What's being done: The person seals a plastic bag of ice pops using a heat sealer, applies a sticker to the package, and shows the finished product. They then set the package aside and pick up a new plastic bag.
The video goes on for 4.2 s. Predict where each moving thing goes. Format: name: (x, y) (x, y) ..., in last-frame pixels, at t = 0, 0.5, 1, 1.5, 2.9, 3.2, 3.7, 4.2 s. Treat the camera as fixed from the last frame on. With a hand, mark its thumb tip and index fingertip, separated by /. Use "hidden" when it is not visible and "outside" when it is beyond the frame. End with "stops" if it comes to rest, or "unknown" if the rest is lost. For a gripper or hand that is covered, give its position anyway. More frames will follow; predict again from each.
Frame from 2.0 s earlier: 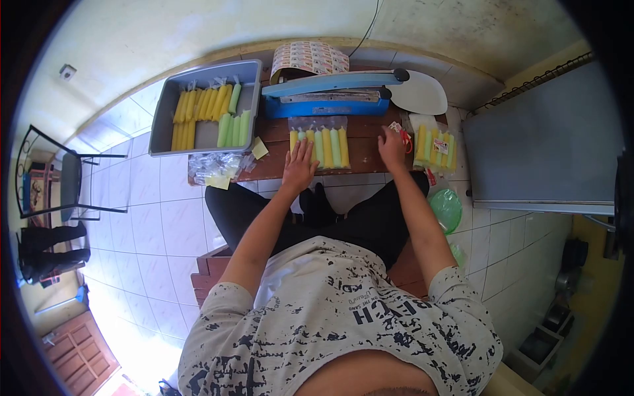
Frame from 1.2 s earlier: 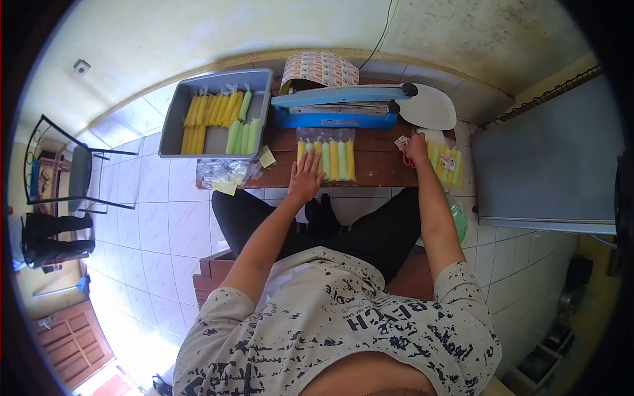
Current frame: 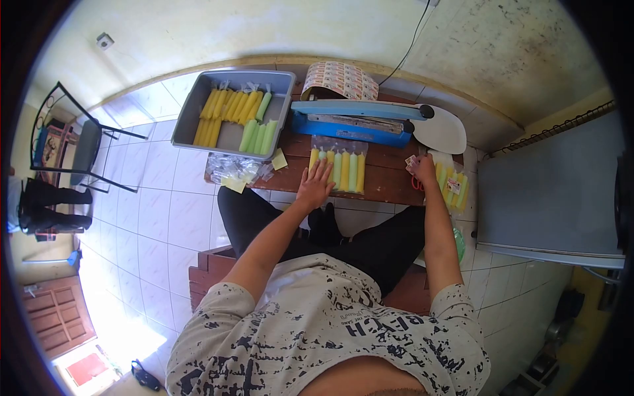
printed label sticker: (412, 161) (411, 162) (414, 161) (409, 164) (347, 147) (347, 148) (354, 150) (357, 149)
right hand: (407, 168)/(414, 160) (412, 166)/(417, 162) (418, 157)/(418, 157) (414, 159)/(412, 156) (353, 155)/(356, 149) (348, 162)/(351, 153) (357, 156)/(359, 149) (359, 156)/(361, 150)

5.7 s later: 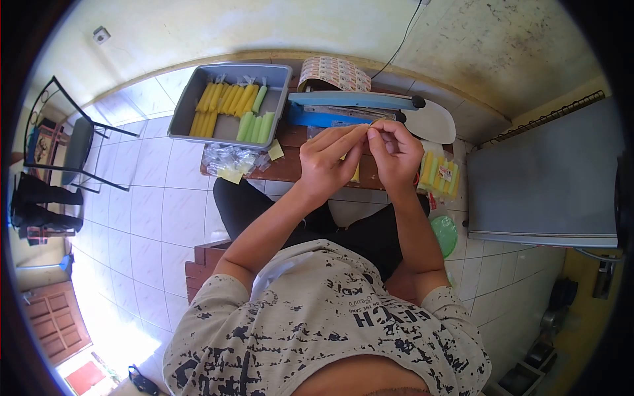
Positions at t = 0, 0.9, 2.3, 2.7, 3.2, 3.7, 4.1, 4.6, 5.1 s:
left hand: (360, 136)/(366, 125) (361, 139)/(366, 127) (362, 149)/(372, 137) (361, 151)/(373, 138) (362, 149)/(372, 136) (361, 149)/(372, 136) (360, 148)/(372, 134) stops
right hand: (371, 133)/(371, 127) (370, 134)/(372, 129) (377, 145)/(380, 136) (379, 145)/(383, 135) (378, 146)/(381, 137) (378, 143)/(381, 136) (380, 142)/(381, 134) (379, 142)/(380, 134) (377, 138)/(380, 131)

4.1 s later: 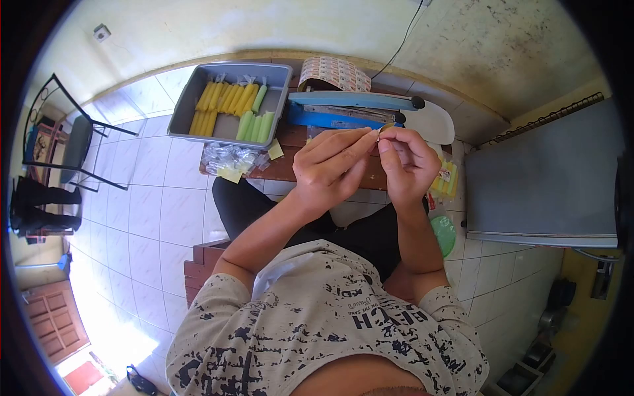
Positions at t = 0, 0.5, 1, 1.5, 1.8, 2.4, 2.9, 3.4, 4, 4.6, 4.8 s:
printed label sticker: (384, 128) (382, 127) (382, 126) (379, 119) (370, 119) (352, 118) (359, 123) (351, 120) (356, 137) (375, 118) (385, 113)
yellow sticker backing paper: hidden hidden hidden hidden hidden (351, 118) (360, 123) (351, 120) (319, 128) (298, 134) (278, 150)
left hand: (362, 147)/(374, 134) (361, 146)/(374, 132) (363, 144)/(374, 130) (364, 137)/(367, 130) (356, 130)/(356, 128) (329, 113)/(331, 116) (336, 119)/(338, 123) (340, 122)/(340, 126) (347, 136)/(343, 134) (293, 124)/(291, 129) (271, 148)/(272, 149)
right hand: (381, 142)/(382, 134) (380, 142)/(382, 134) (379, 137)/(381, 131) (370, 135)/(375, 133) (360, 135)/(367, 131) (383, 125)/(385, 121) (345, 147)/(347, 129) (348, 141)/(354, 132) (356, 149)/(357, 142) (394, 131)/(394, 126) (406, 124)/(402, 118)

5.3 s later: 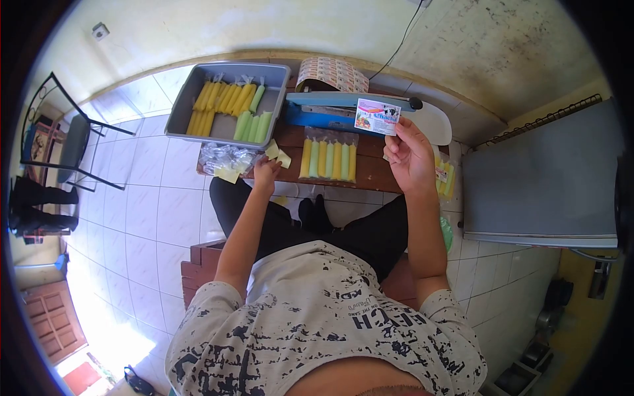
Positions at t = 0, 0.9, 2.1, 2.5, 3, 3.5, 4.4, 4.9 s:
printed label sticker: (377, 117) (332, 182) (330, 170) (332, 158) stops
left hand: (274, 160)/(269, 157) (317, 181)/(321, 183) (320, 172)/(317, 166) (321, 161)/(317, 152) (323, 158)/(318, 152) (323, 157)/(321, 155) (325, 160)/(323, 155) (328, 168)/(327, 151)
right hand: (400, 128)/(396, 120) (342, 181)/(341, 181) (338, 173)/(339, 171) (340, 164)/(343, 157) (340, 161)/(343, 158) (341, 160)/(341, 156) (341, 160)/(340, 157) (329, 174)/(332, 155)

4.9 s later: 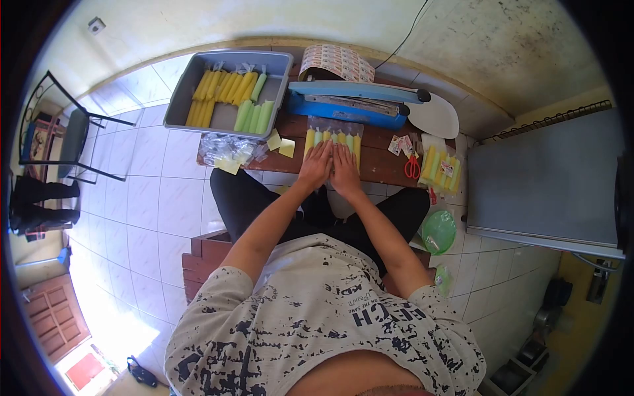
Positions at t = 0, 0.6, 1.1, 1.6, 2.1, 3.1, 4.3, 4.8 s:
clear bag of yellow and green ice pops: (334, 145) (334, 145) (334, 145) (334, 146) (333, 147) (341, 112) (420, 181) (450, 167)
printed label sticker: (335, 149) (334, 149) (334, 149) (334, 148) (333, 150) (342, 111) (424, 181) (454, 167)
left hand: (331, 160)/(331, 142) (326, 162)/(325, 142) (312, 159)/(308, 141) (310, 159)/(304, 150) (320, 156)/(305, 154) (283, 114)/(323, 103) (409, 174)/(410, 167) (440, 166)/(441, 156)
right hand: (332, 166)/(336, 147) (337, 168)/(344, 148) (351, 167)/(363, 155) (347, 160)/(363, 156) (341, 163)/(351, 165) (395, 133)/(370, 113) (435, 199)/(438, 185) (463, 182)/(467, 173)

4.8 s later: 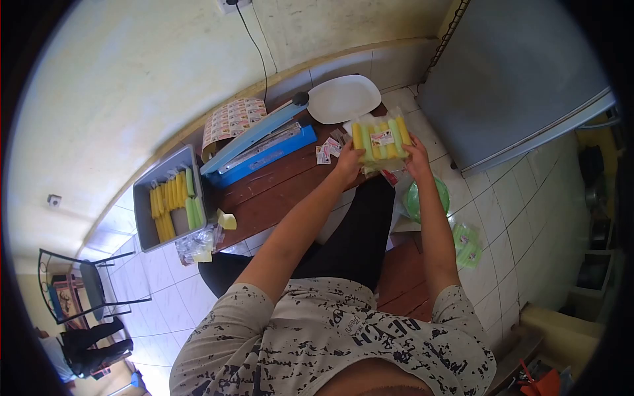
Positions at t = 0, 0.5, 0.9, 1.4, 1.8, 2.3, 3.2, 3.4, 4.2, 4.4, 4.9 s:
empty clear plastic bag: hidden hidden hidden hidden (421, 192) (421, 192) (421, 192) (422, 189) (424, 188) (424, 189) (448, 172)
left hand: (365, 149)/(363, 137) (367, 159)/(371, 152) (368, 164)/(370, 152) (343, 191)/(347, 185) (285, 255)/(286, 254) (284, 245)/(285, 244) (289, 248)/(290, 248) stops
right hand: (403, 145)/(404, 132) (407, 149)/(411, 142) (412, 145)/(415, 140) (404, 142)/(404, 138) (335, 179)/(334, 165) (344, 184)/(345, 173) (403, 199)/(412, 194) (403, 208)/(415, 196) (409, 204)/(413, 188) (409, 202)/(411, 199) (455, 183)/(454, 183)

